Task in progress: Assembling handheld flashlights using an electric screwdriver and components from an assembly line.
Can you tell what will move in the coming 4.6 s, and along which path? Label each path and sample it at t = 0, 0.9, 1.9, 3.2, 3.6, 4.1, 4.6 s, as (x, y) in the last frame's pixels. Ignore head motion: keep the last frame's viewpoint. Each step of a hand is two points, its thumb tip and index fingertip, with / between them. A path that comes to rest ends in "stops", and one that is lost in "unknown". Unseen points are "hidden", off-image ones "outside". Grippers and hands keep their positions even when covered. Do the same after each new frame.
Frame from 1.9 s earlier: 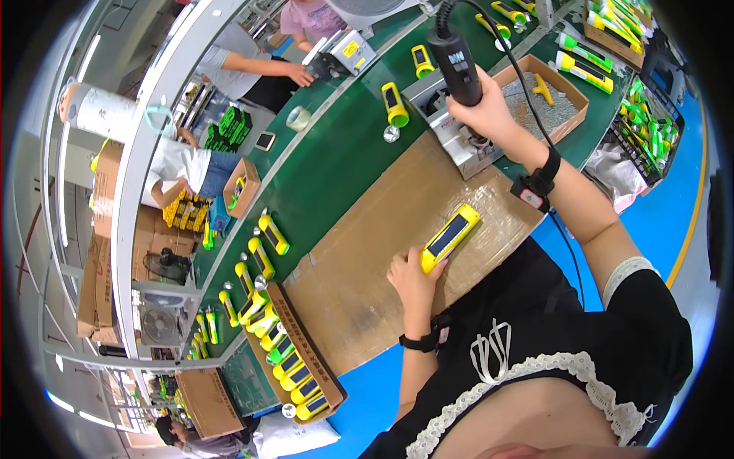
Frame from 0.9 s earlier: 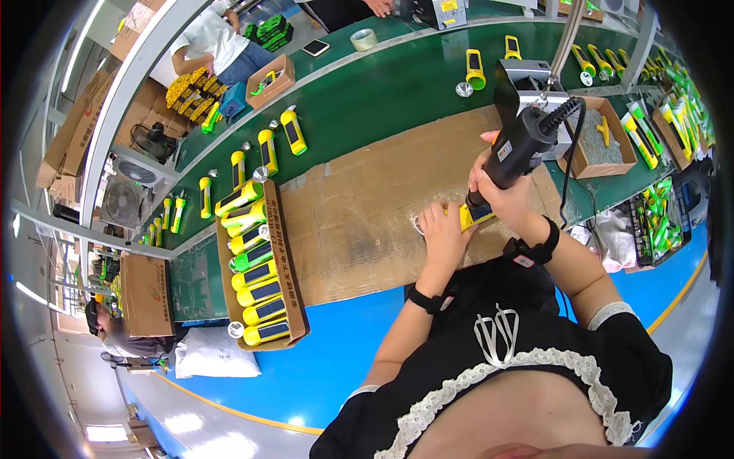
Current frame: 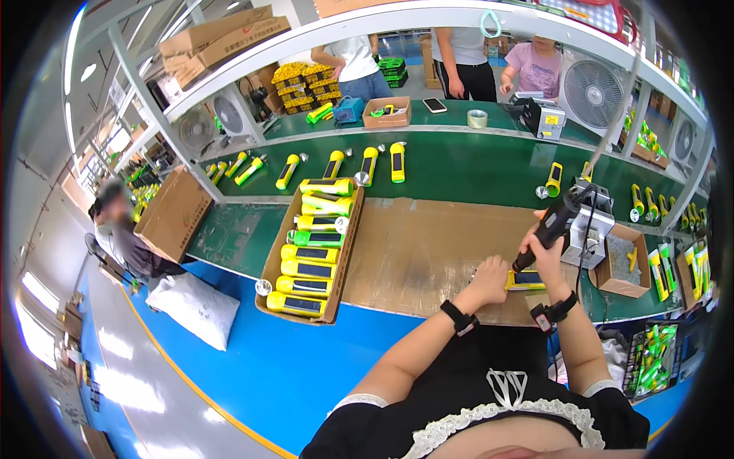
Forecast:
black electric screwdriver: (552, 227) (629, 295) (636, 227) (605, 266) (587, 267) (588, 258) (632, 227)
yellow solar flashlight: (520, 280) (525, 178) stops
yellow solar flashlight: (398, 162) (392, 153) (472, 240) (511, 281) (508, 281) (509, 279) (514, 280)
left hand: (503, 288)/(504, 269) (408, 164)/(394, 159) (460, 275)/(451, 249) (524, 296)/(515, 282) (526, 299)/(516, 283) (529, 295)/(518, 280) (528, 297)/(527, 276)
right hand: (530, 236)/(537, 213) (616, 284)/(632, 273) (617, 220)/(630, 206) (579, 261)/(596, 242) (561, 266)/(576, 251) (560, 263)/(575, 244) (614, 217)/(630, 205)

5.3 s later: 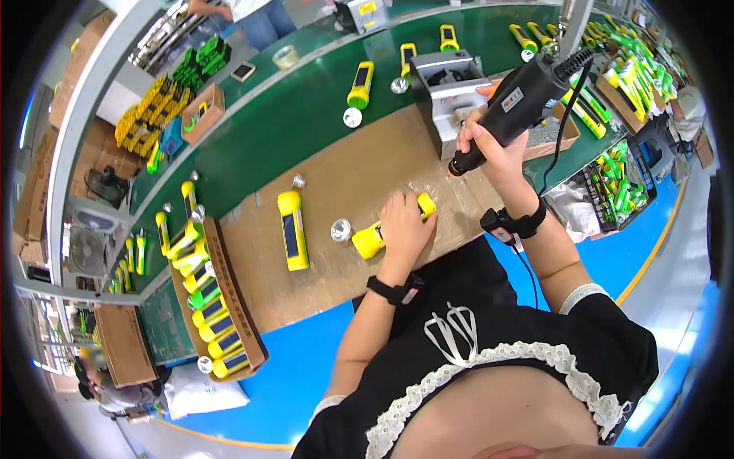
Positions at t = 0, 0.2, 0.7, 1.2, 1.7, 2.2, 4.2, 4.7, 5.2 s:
black electric screwdriver: (513, 110) (488, 126) (463, 138) (443, 145) (521, 78) (499, 68) (553, 124) (536, 120) (505, 61)
yellow solar flashlight: (393, 225) (395, 229) (395, 227) (397, 229) (395, 222) (396, 225) (410, 226) (410, 226) (402, 224)
left hand: (433, 214)/(418, 197) (434, 216)/(419, 199) (438, 214)/(421, 197) (438, 218)/(421, 201) (400, 227)/(390, 205) (388, 244)/(370, 227) (438, 95)/(432, 93) (433, 116)/(422, 102) (391, 245)/(368, 225)
right hand: (470, 125)/(478, 88) (449, 144)/(456, 109) (428, 160)/(431, 129) (418, 173)/(417, 141) (494, 78)/(504, 55) (472, 80)/(485, 72) (514, 127)/(531, 96) (501, 127)/(518, 98) (474, 72)/(487, 64)

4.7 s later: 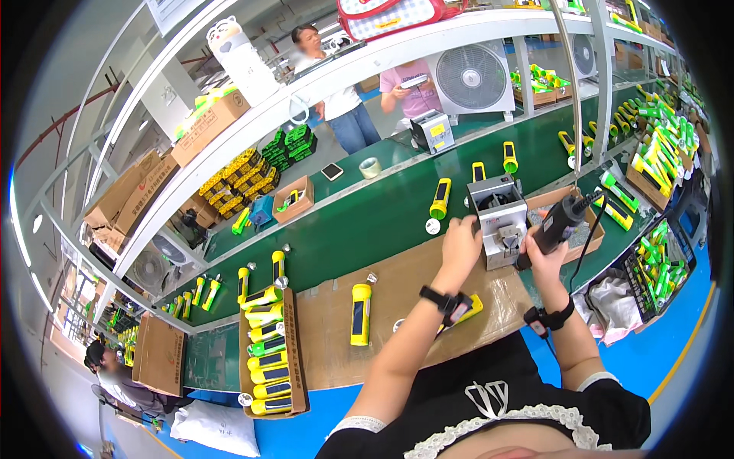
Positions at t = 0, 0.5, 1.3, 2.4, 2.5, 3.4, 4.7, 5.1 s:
black electric screwdriver: (554, 227) (532, 180) (513, 244) (452, 283) (450, 280) (532, 187) (450, 272) (463, 266)
left hand: (481, 230)/(474, 218) (439, 334)/(423, 316) (449, 328)/(436, 312) (450, 326)/(436, 309) (449, 325)/(436, 309) (451, 334)/(439, 314) (459, 329)/(444, 313) (449, 331)/(438, 314)
right hand: (526, 237)/(540, 211) (509, 193)/(519, 185) (487, 256)/(494, 228) (427, 305)/(430, 279) (426, 302)/(429, 279) (510, 200)/(521, 189) (430, 296)/(429, 275) (436, 291)/(438, 258)

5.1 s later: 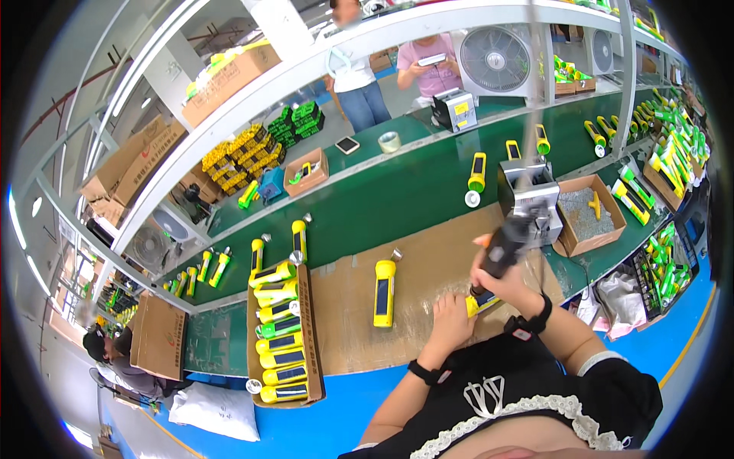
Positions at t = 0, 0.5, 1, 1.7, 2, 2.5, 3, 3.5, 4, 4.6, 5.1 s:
black electric screwdriver: (505, 247) (582, 233) (583, 189) (572, 182) (565, 242) (550, 246) (541, 243) (556, 242) (577, 178) (562, 176) (546, 228)
yellow solar flashlight: (484, 298) (446, 191) (456, 181) stops
yellow solar flashlight: (384, 293) (384, 293) (393, 310) (481, 292) (476, 285) (473, 288) (475, 287) (475, 287) (475, 285) (477, 287) (476, 291)
left hand: (475, 316)/(465, 298) (461, 220)/(433, 212) (418, 326)/(410, 313) (494, 301)/(487, 281) (494, 295)/(483, 277) (495, 300)/(481, 282) (500, 300)/(486, 279) (502, 294)/(486, 273) (498, 296)/(483, 276) stops
right hand: (476, 272)/(479, 238) (553, 246)/(565, 214) (563, 188)/(573, 169) (551, 196)/(553, 177) (534, 251)/(545, 221) (519, 257)/(533, 230) (515, 257)/(521, 234) (527, 255)/(535, 225) (555, 182)/(563, 156) (542, 194)/(546, 171) (520, 239)/(529, 209)

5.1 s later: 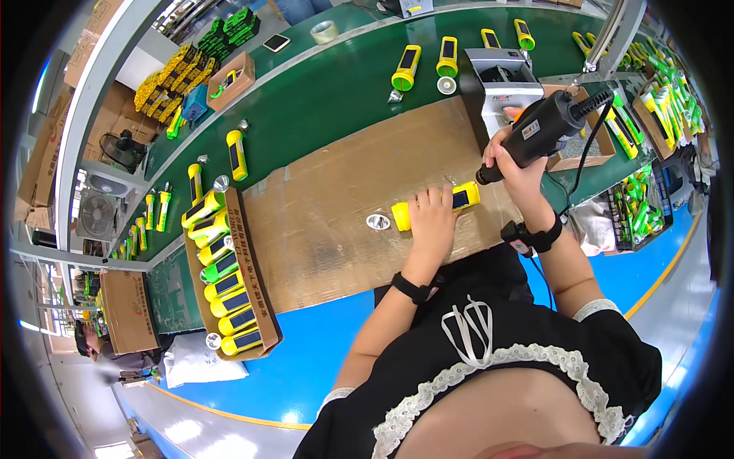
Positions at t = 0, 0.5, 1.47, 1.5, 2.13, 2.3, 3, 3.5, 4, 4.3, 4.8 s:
black electric screwdriver: (531, 137) (531, 136) (504, 130) (502, 130) (584, 95) (578, 99) (516, 173) (496, 174) (485, 179) (505, 178) (612, 144)
yellow solar flashlight: (436, 205) (435, 205) (433, 201) (433, 200) (434, 197) (438, 198) (432, 200) (427, 205) (425, 204) (419, 203) (452, 193)
left hand: (457, 210)/(445, 187) (459, 209)/(445, 186) (464, 206)/(446, 186) (464, 206)/(447, 186) (441, 205)/(434, 180) (415, 210)/(409, 187) (432, 211)/(420, 190) (436, 214)/(425, 192) (437, 213)/(422, 192) (439, 209)/(433, 196) (495, 85)/(492, 83)
right hand: (495, 146)/(509, 109) (495, 147)/(508, 111) (469, 152)/(475, 123) (468, 153)/(473, 124) (549, 97)/(564, 70) (545, 97)/(561, 72) (465, 183)/(484, 135) (453, 181)/(471, 139) (444, 188)/(457, 151) (466, 184)/(484, 138) (577, 133)/(597, 107)

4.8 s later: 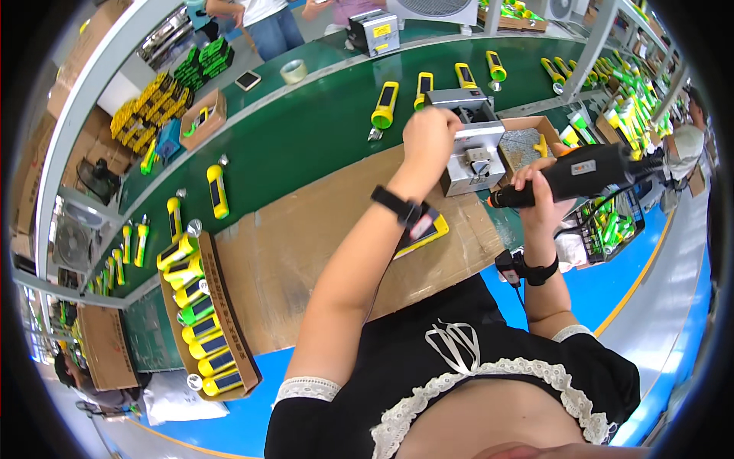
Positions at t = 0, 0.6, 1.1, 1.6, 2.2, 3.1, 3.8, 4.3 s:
black electric screwdriver: (570, 177) (526, 134) (537, 171) (510, 125) (483, 224) (471, 223) (438, 221) (536, 127)
yellow solar flashlight: (415, 238) (413, 237) (414, 240) (412, 243) (406, 244) (401, 247) (407, 253) (417, 240)
left hand: (457, 127)/(453, 125) (389, 264)/(372, 235) (409, 256)/(397, 235) (412, 258)/(398, 238) (415, 254)/(399, 237) (415, 255)/(400, 237) (414, 257)/(398, 241) (406, 257)/(393, 235)
right hand: (535, 171)/(556, 142) (493, 137)/(511, 113) (498, 167)/(518, 141) (493, 121)/(502, 92) (446, 232)/(460, 186) (427, 230)/(443, 194) (407, 239)/(414, 208) (505, 125)/(525, 100)

